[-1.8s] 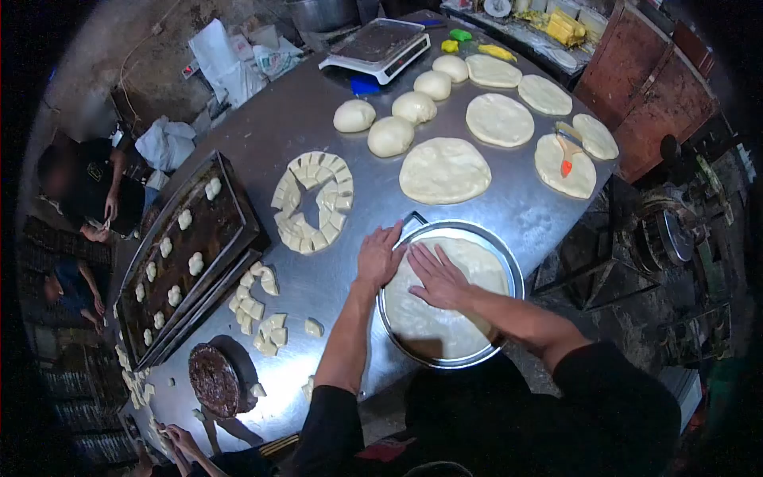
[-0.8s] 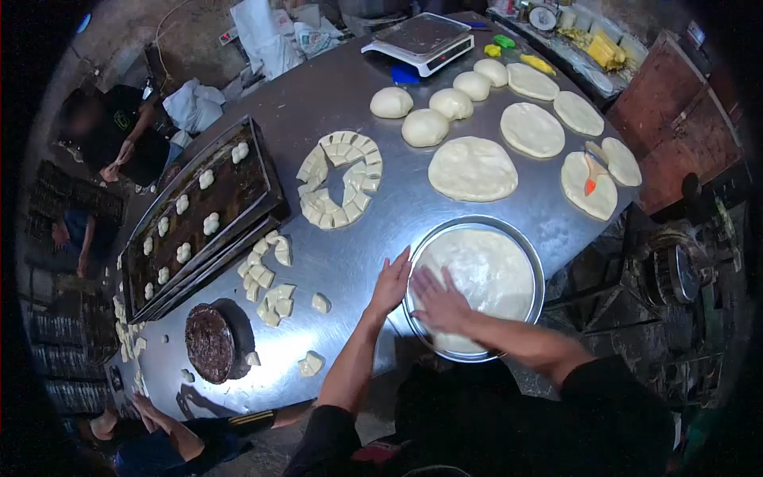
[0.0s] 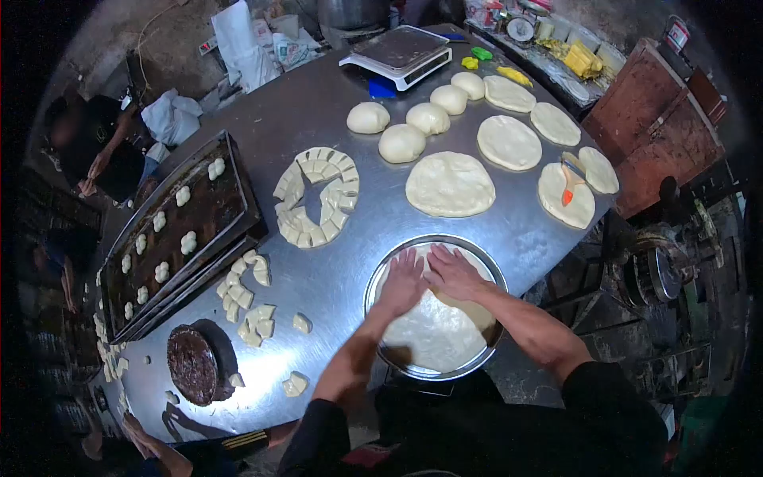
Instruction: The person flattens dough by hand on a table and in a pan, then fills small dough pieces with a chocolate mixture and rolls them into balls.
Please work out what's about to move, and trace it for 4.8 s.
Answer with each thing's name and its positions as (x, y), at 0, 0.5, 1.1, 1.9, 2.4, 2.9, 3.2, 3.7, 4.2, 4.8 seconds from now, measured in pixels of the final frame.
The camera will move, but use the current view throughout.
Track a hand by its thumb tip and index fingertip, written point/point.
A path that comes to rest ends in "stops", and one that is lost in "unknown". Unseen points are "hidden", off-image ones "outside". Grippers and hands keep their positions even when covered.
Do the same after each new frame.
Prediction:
round metal pan with handle: (435, 308) (433, 307) (439, 309) (457, 325) (462, 317) (455, 305) (457, 299) (459, 294) (468, 305) (457, 297)
large pan-sized dough sheet: (434, 310) (432, 307) (437, 309) (457, 325) (458, 317) (455, 306) (456, 299) (459, 295) (466, 304) (456, 297)
left hand: (423, 272)/(417, 250) (372, 277)/(371, 265) (425, 286)/(414, 259) (449, 299)/(444, 270) (430, 257)/(428, 239) (412, 263)/(414, 241) (395, 283)/(394, 258) (438, 270)/(435, 249) (402, 267)/(400, 253) (442, 272)/(438, 245)
right hand: (427, 277)/(431, 253) (385, 304)/(386, 278) (441, 284)/(463, 258) (464, 309)/(473, 276) (445, 288)/(451, 262) (412, 311)/(411, 282) (432, 275)/(436, 248) (476, 269)/(480, 246) (407, 301)/(410, 275) (464, 272)/(472, 245)

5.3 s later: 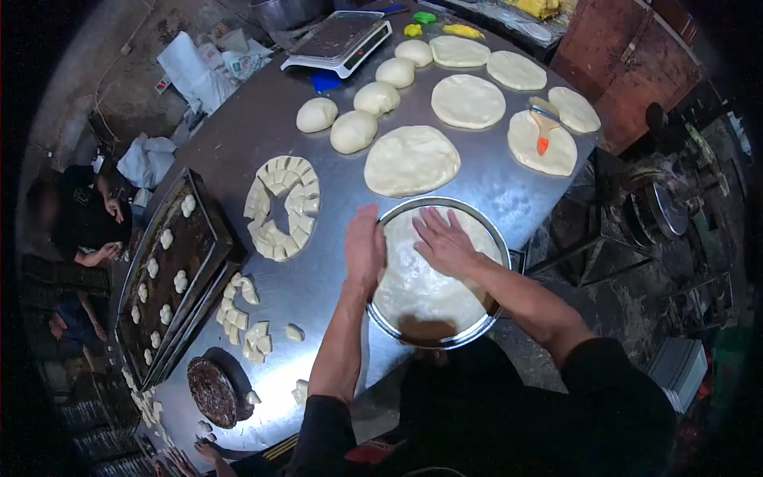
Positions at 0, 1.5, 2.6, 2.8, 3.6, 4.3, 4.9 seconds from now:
round metal pan with handle: (435, 273) (430, 285) (579, 294) (626, 289) (667, 233) (664, 215) hidden
large pan-sized dough sheet: (434, 273) (438, 289) (540, 279) (582, 282) (643, 241) hidden hidden
left hand: (378, 225)/(377, 205) (425, 271)/(407, 246) (504, 344)/(501, 319) (545, 330)/(548, 306) (625, 271)/(616, 255) (400, 239)/(387, 228) (398, 216)/(372, 204)
right hand: (420, 246)/(421, 220) (426, 264)/(421, 234) (582, 308)/(569, 305) (602, 319)/(592, 314) (652, 273)/(644, 269) (565, 206)/(560, 197) (399, 45)/(398, 38)

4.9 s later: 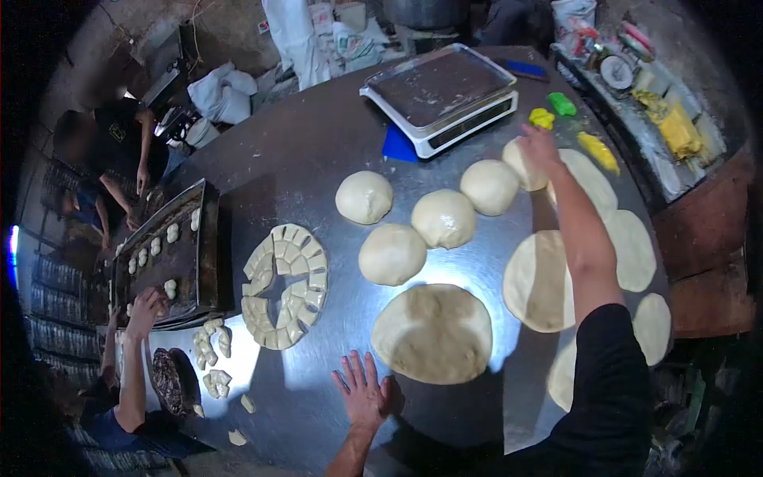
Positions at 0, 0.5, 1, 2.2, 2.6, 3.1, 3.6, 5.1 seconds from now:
large dough portion: (526, 162) (544, 104) (243, 434) (354, 420) (355, 412) (353, 418) (355, 415) (365, 421)
left hand: (386, 380)/(366, 356) (387, 381)/(366, 357) (237, 443)/(214, 392) (359, 430)/(361, 398) (345, 456)/(343, 432) outside/(370, 458) outside/(373, 457) (346, 404)/(343, 386)
right hand: (514, 141)/(519, 127) (534, 69)/(543, 59) (211, 436)/(234, 427) (331, 420)/(328, 393) (358, 445)/(353, 421) (330, 407)/(333, 378) (320, 424)/(326, 398) (381, 417)/(391, 403)

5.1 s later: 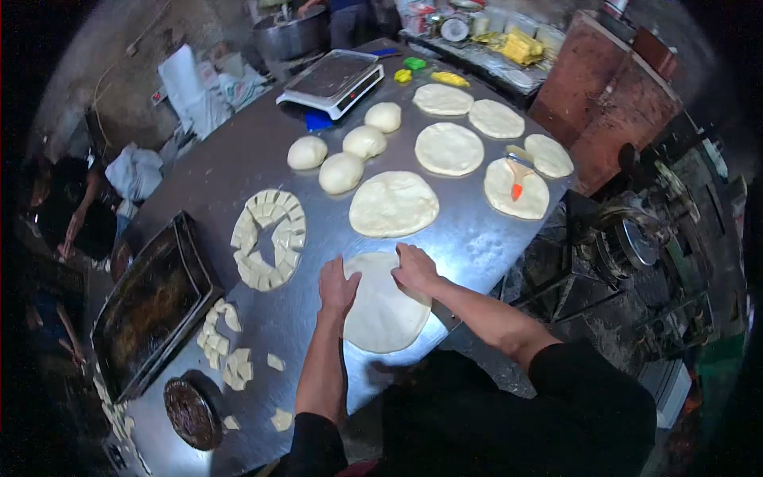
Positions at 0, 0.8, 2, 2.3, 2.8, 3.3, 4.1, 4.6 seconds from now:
large dough portion: (383, 301) (455, 275) (470, 239) stops
large dough portion: (383, 117) (383, 117) (379, 110) (377, 323) (388, 325) (378, 300) (390, 311) (357, 331)
left hand: (360, 276)/(350, 263) (449, 236)/(446, 236) (325, 294)/(307, 279) (359, 320)/(339, 302) (369, 299)/(350, 285) (379, 295)/(373, 272) (339, 307)/(326, 293) (334, 326)/(340, 309)
right hand: (391, 265)/(391, 251) (487, 253)/(476, 247) (372, 114)/(371, 97) (391, 295)/(392, 270) (393, 304)/(405, 293) (357, 302)/(348, 279) (405, 300)/(416, 282) (368, 307)/(375, 278)

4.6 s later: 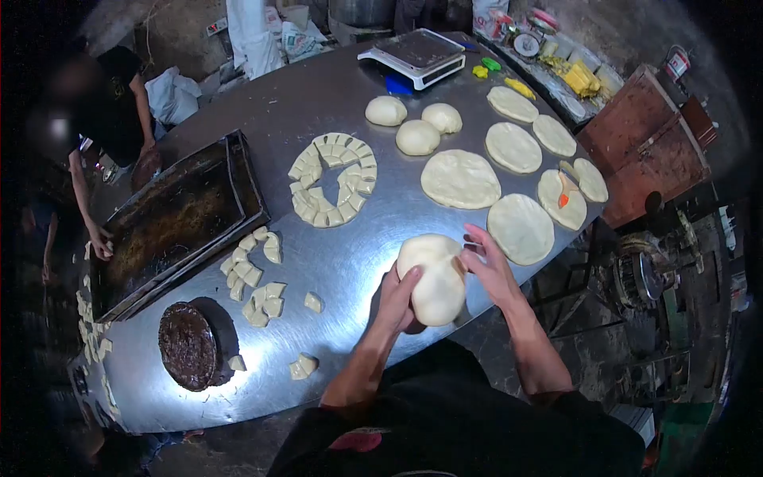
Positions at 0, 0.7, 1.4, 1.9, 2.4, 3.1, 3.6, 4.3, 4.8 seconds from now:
large dough portion: (432, 279) (430, 289) (426, 283) (446, 290) (435, 273) (429, 270) (429, 269) (424, 264) (427, 272)
left hand: (418, 267)/(421, 253) (374, 263)/(367, 253) (417, 284)/(409, 268) (444, 280)/(435, 268) (470, 298)/(456, 282) (460, 308)/(448, 282) (446, 276)/(433, 267) (438, 297)/(433, 269) (437, 247)/(423, 225)
right hand: (461, 252)/(466, 230) (458, 280)/(470, 267) (441, 287)/(437, 262) (458, 288)/(451, 268) (435, 266)/(423, 250) (408, 261)/(400, 234) (444, 254)/(445, 234) (455, 278)/(445, 254) (438, 237)/(432, 226)

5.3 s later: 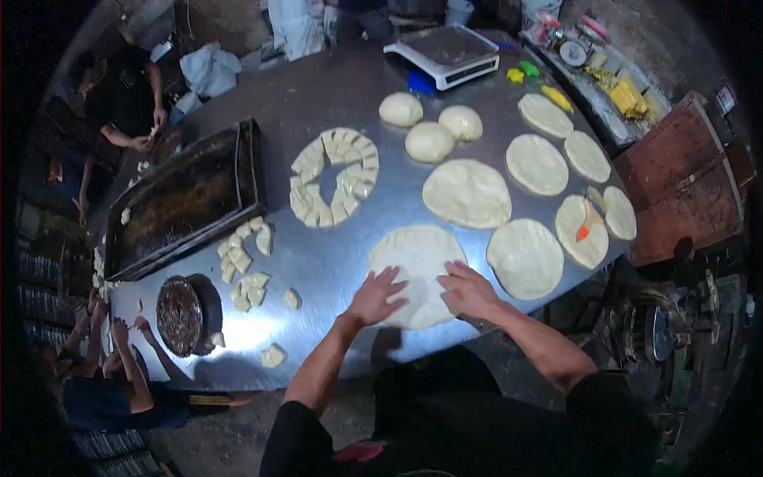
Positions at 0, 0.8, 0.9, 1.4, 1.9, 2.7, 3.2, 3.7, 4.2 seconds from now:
large dough portion: (416, 275) (448, 275) (476, 242) (492, 106) stops
small cut dough piece: (291, 299) (291, 299) (291, 299) (291, 299) (291, 299) (272, 337) (253, 346) (194, 324) (195, 325)
left hand: (400, 293)/(398, 265) (453, 243)/(450, 246) (478, 198)/(477, 204) (472, 150)/(472, 158) (307, 355)/(310, 352) (257, 353)/(253, 341) (232, 363)/(230, 351) (216, 380)/(208, 370) (213, 399)/(211, 392)
right hand: (446, 287)/(443, 265) (502, 252)/(501, 238) (542, 207)/(539, 197) (526, 112)/(524, 105) (364, 346)/(360, 340) (257, 347)/(254, 337) (235, 356)/(231, 342) (183, 333)/(171, 327) (188, 338)/(181, 341)

